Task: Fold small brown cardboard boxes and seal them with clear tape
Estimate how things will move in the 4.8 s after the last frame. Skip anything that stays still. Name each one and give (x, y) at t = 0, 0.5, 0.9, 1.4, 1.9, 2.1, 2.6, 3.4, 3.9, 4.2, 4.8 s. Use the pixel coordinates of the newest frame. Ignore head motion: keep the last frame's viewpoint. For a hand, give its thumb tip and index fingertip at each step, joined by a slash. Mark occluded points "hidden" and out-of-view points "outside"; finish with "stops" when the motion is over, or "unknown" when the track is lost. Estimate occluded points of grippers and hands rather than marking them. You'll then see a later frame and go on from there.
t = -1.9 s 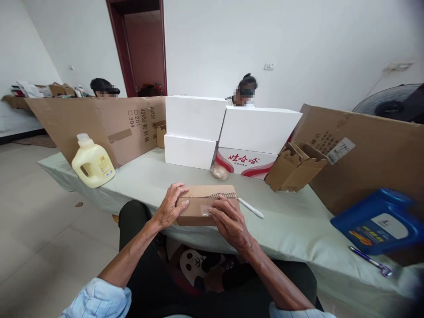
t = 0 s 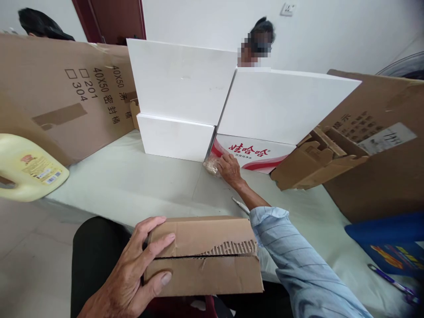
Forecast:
small brown cardboard box with torn flap: (204, 256) (204, 260) (200, 289) outside outside outside outside outside outside outside (204, 281)
left hand: (160, 266)/(173, 237) (163, 264)/(172, 232) (166, 279)/(170, 224) (161, 281)/(172, 238) (171, 261)/(180, 233) (169, 260)/(177, 233) (162, 240)/(169, 233) (153, 294)/(174, 256) (130, 301)/(158, 252) outside/(143, 247) (161, 240)/(131, 207)
right hand: (217, 162)/(215, 163) (216, 166)/(216, 158) (237, 195)/(228, 190) (223, 297)/(223, 275) (203, 274)/(201, 278) (201, 283)/(200, 278) (215, 303)/(221, 275) (218, 308)/(226, 305) (249, 308)/(251, 286) (252, 302)/(254, 278) (240, 273)/(240, 245)

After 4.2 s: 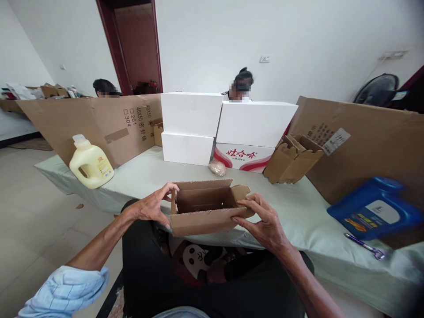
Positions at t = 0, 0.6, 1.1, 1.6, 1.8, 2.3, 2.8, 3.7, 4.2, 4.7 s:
small brown cardboard box with torn flap: (208, 208) (209, 200) (209, 204) (200, 208) (225, 205) (390, 195) (339, 175) (318, 166) stops
left hand: (171, 226)/(178, 192) (184, 198)/(167, 179) (184, 185)/(177, 177) (182, 187)/(178, 182) (190, 193)/(186, 188) (188, 204)/(182, 201) (186, 207)/(180, 205) (182, 208)/(177, 208) (184, 212)/(181, 212) (183, 214)/(183, 211)
right hand: (235, 212)/(236, 203) (232, 212)/(234, 203) (241, 214)/(236, 214) unknown

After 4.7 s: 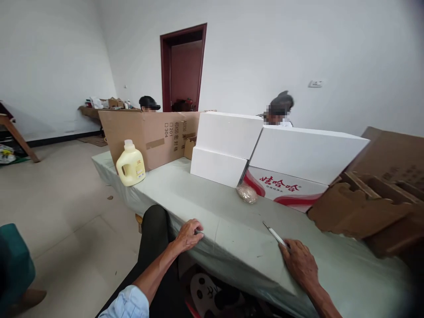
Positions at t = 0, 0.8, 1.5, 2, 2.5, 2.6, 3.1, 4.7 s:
small brown cardboard box with taped flaps: (189, 148) (189, 148) (189, 148) (189, 148) (189, 148) (189, 148) (189, 148) (183, 157)
white utility knife: (276, 236) (276, 236) (276, 236) (268, 227) (218, 208) (216, 207) (215, 204) hidden
left hand: (201, 237)/(202, 233) (212, 260)/(215, 253) (243, 252)/(242, 242) (215, 226)/(216, 220) (199, 212)/(200, 208) (193, 206)/(194, 203) (181, 197)/(182, 195) (182, 152)/(183, 151)
right hand: (282, 243)/(281, 245) (280, 244)/(281, 244) (277, 242)/(279, 244) (270, 232)/(272, 235) (223, 211)/(224, 214) (220, 210)/(222, 213) (220, 208)/(220, 209) unknown

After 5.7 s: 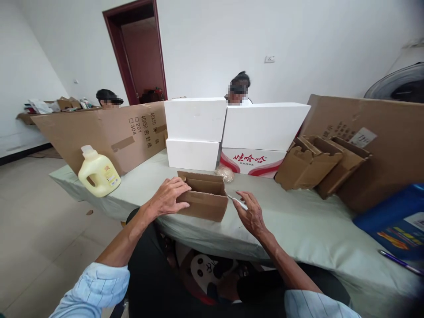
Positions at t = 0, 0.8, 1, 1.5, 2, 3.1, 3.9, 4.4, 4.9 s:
small brown cardboard box with taped flaps: (202, 197) (201, 194) (201, 195) (205, 200) (210, 203) (214, 204) (199, 221) (203, 224) (203, 229)
white utility knife: (238, 202) (248, 209) stops
left hand: (187, 203)/(192, 191) (178, 199)/(176, 171) (181, 205)/(178, 174) (182, 204)/(179, 180) (177, 227)/(188, 199) (176, 221)/(189, 210) (194, 201)/(193, 192) (200, 201)/(199, 197) (201, 197)/(203, 197)
right hand: (235, 200)/(234, 192) (217, 204)/(228, 180) (215, 210)/(224, 185) (218, 215)/(218, 196) (233, 204)/(227, 208) (242, 223)/(230, 205) (228, 227)/(222, 208) (217, 200)/(218, 187) (213, 197)/(218, 206)

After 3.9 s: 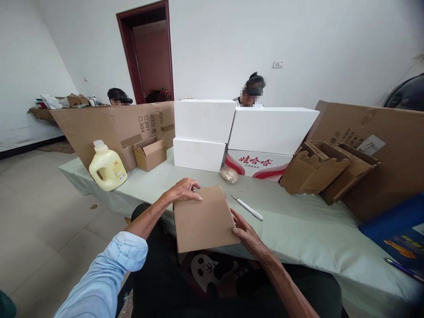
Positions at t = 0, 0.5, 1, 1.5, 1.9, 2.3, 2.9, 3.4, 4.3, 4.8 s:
small brown cardboard box with taped flaps: (205, 219) (209, 222) (209, 227) (209, 228) (209, 228) (209, 227) (212, 227) (217, 234) (225, 223) (224, 232)
strip of clear tape: hidden (205, 195) (210, 197) (211, 198) (211, 198) (213, 195) (209, 189) (225, 172) hidden hidden
left hand: (201, 199)/(199, 191) (207, 199)/(205, 196) (208, 196)/(209, 196) (208, 194)/(211, 197) (208, 194)/(210, 198) (209, 194)/(210, 199) (211, 186)/(210, 189) (225, 172)/(222, 173) (230, 172)/(232, 171) (224, 170)/(231, 168)
right hand: (233, 226)/(227, 208) (224, 200)/(225, 187) (220, 196)/(224, 205) (220, 197)/(225, 205) (220, 196)/(225, 205) (221, 196)/(227, 205) (224, 198)/(229, 206) (227, 204)/(231, 213) (230, 211)/(231, 217) (232, 205)/(235, 216)

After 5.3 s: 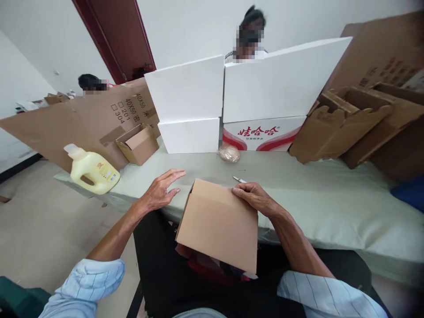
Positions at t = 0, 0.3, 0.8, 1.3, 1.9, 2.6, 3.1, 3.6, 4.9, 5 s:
small brown cardboard box with taped flaps: (219, 225) (220, 222) (224, 227) (204, 197) (204, 197) (203, 200) (202, 203) (202, 203) (197, 201) (197, 201)
white utility knife: (240, 180) (240, 180) hidden hidden (260, 171) (217, 201) (217, 202) hidden hidden hidden
left hand: (177, 188)/(189, 173) (172, 215)/(187, 198) (183, 232)/(189, 208) (181, 222)/(172, 180) (182, 221)/(172, 196) (181, 225)/(175, 204) (181, 227)/(175, 207) (180, 227)/(174, 208) (173, 225)/(171, 205) (174, 227)/(172, 203)
right hand: (230, 188)/(237, 199) (234, 186)/(241, 194) (227, 185)/(231, 192) (246, 181)/(248, 179) (264, 179)/(262, 181) (232, 202)/(232, 201) (234, 203)/(236, 202) unknown

